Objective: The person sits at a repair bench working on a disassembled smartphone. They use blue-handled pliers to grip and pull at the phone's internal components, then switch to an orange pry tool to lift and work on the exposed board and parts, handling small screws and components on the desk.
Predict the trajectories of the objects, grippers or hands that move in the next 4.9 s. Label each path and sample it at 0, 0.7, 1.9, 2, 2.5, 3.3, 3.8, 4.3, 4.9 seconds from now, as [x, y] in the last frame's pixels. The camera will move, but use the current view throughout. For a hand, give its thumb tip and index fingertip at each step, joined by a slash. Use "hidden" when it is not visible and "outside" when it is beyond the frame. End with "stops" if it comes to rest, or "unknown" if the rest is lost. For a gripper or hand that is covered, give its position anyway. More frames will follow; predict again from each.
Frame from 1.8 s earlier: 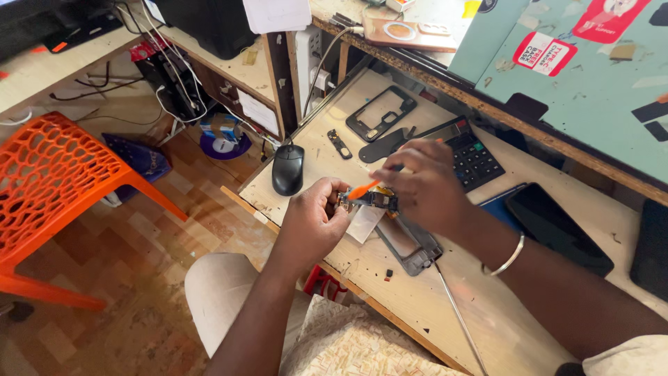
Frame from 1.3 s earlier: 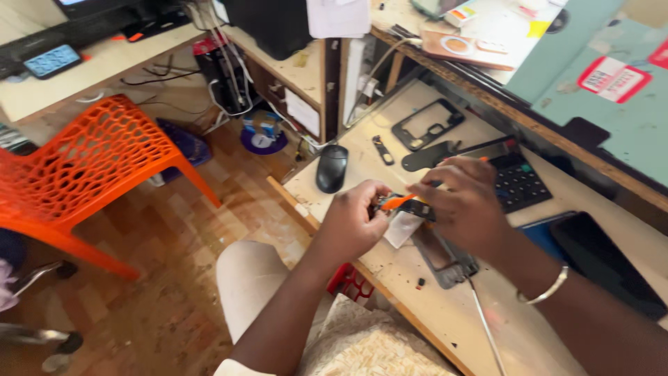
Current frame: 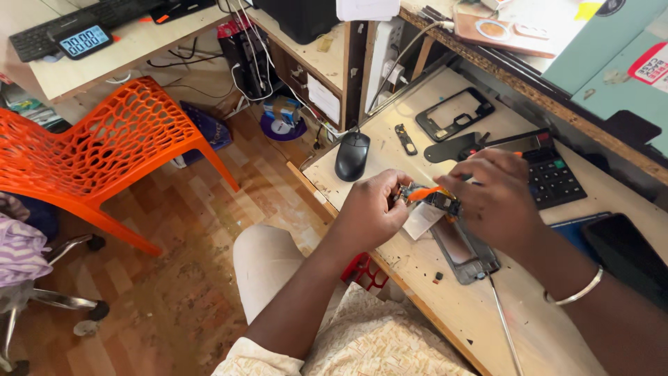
orange-handled brush tool: [459, 178] [466, 169] [466, 175] [456, 185] [462, 175] [475, 167] [469, 174] [461, 181] [463, 185]
right hand: [469, 193]/[441, 179] [465, 191]/[440, 174] [457, 194]/[437, 177] [459, 200]/[433, 185] [465, 190]/[435, 174] [472, 187]/[444, 170] [472, 193]/[439, 176] [461, 205]/[442, 183] [466, 206]/[448, 180]

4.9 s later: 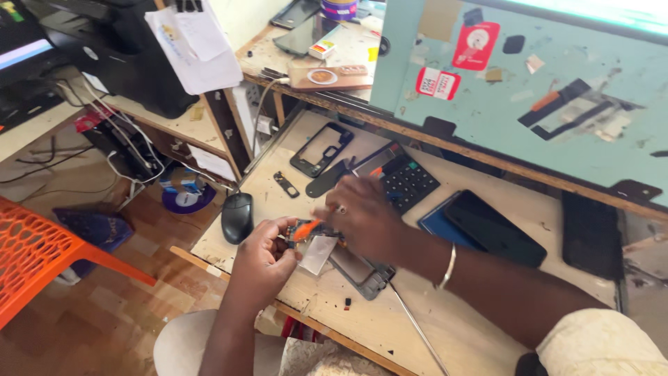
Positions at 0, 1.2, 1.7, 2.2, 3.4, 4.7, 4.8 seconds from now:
orange-handled brush tool: [332, 213] [336, 209] [335, 214] [341, 203] [353, 213] [339, 243] [342, 244]
phone circuit board with attached battery: [312, 230] [318, 230] [313, 230] [318, 230] [306, 228] [302, 241] [303, 239]
left hand: [292, 251]/[296, 223] [293, 250]/[298, 221] [291, 250]/[297, 222] [294, 250]/[297, 221] [289, 237]/[283, 221] [296, 243]/[296, 232] [296, 242]/[296, 235]
right hand: [343, 230]/[317, 214] [342, 228]/[316, 214] [340, 227]/[317, 215] [344, 223]/[320, 210] [354, 227]/[330, 208] [338, 255]/[331, 221] [344, 256]/[331, 218]

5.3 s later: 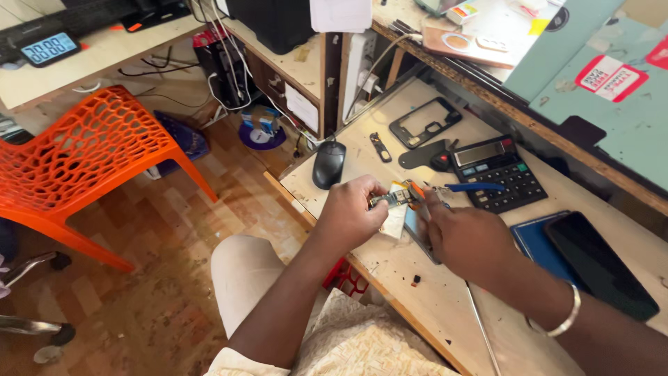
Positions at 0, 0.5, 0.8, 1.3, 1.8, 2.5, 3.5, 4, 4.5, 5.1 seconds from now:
orange-handled brush tool: [430, 215] [422, 219] [426, 217] [419, 228] [425, 216] [423, 223] [427, 211] [417, 226] [421, 214] [423, 208]
right hand: [429, 230]/[425, 192] [425, 221]/[417, 194] [429, 221]/[417, 190] [426, 225]/[412, 201] [426, 222]/[422, 197] [426, 229]/[412, 193] [427, 220]/[416, 190] [421, 228]/[406, 195] [417, 227]/[407, 190] [420, 214]/[413, 188]

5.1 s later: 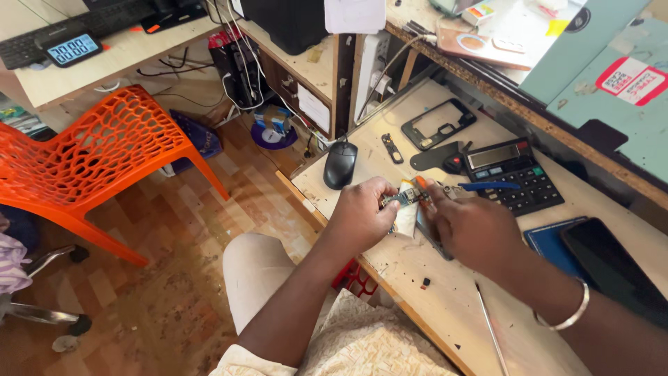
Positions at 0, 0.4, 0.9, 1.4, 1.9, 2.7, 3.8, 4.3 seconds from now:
orange-handled brush tool: [435, 211] [431, 216] [428, 217] [425, 226] [432, 213] [421, 228] [441, 223] [432, 224]
right hand: [432, 216]/[425, 191] [430, 223]/[423, 205] [428, 228]/[414, 189] [430, 232]/[409, 199] [430, 230]/[415, 191] [424, 231]/[410, 201] [427, 220]/[425, 198] [431, 228]/[423, 189]

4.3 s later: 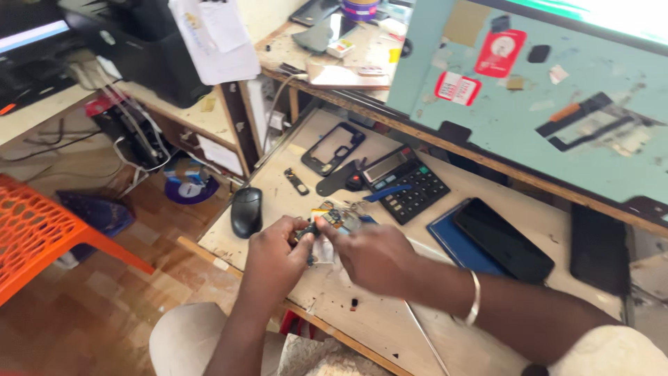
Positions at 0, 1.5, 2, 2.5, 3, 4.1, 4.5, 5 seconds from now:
orange-handled brush tool: [342, 247] [345, 243] [365, 204] [364, 209] [339, 214] [330, 217] [330, 210] [328, 216]
left hand: [311, 236]/[307, 226] [315, 236]/[310, 226] [312, 236]/[310, 228] [304, 237]/[310, 224] [301, 239]/[310, 226] [310, 265]/[314, 223] stops
right hand: [343, 251]/[326, 216] [354, 250]/[329, 216] [357, 211]/[341, 176] [348, 221]/[327, 211] [332, 238]/[316, 234] [333, 235]/[316, 231] stops

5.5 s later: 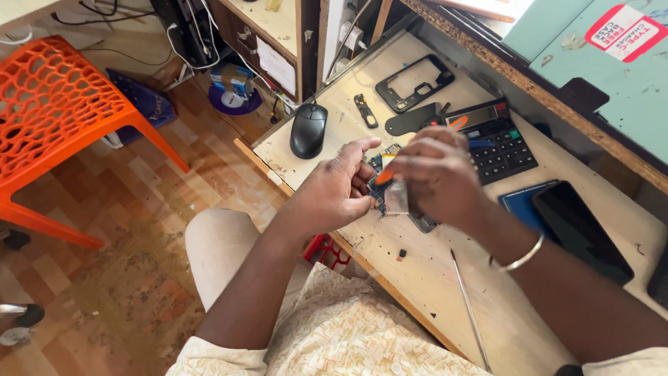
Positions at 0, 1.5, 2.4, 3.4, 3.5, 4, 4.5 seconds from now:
orange-handled brush tool: [419, 153] [437, 138] [443, 142] [444, 140] [429, 150] [443, 142] [431, 145]
left hand: [373, 200]/[378, 142] [369, 197]/[380, 167] [376, 190]/[377, 176] stops
right hand: [407, 173]/[394, 168] [411, 165]/[404, 156] [425, 164]/[406, 158] [420, 160]/[409, 154] [420, 168]/[405, 165] [423, 164]/[409, 156] [417, 173]/[404, 166]

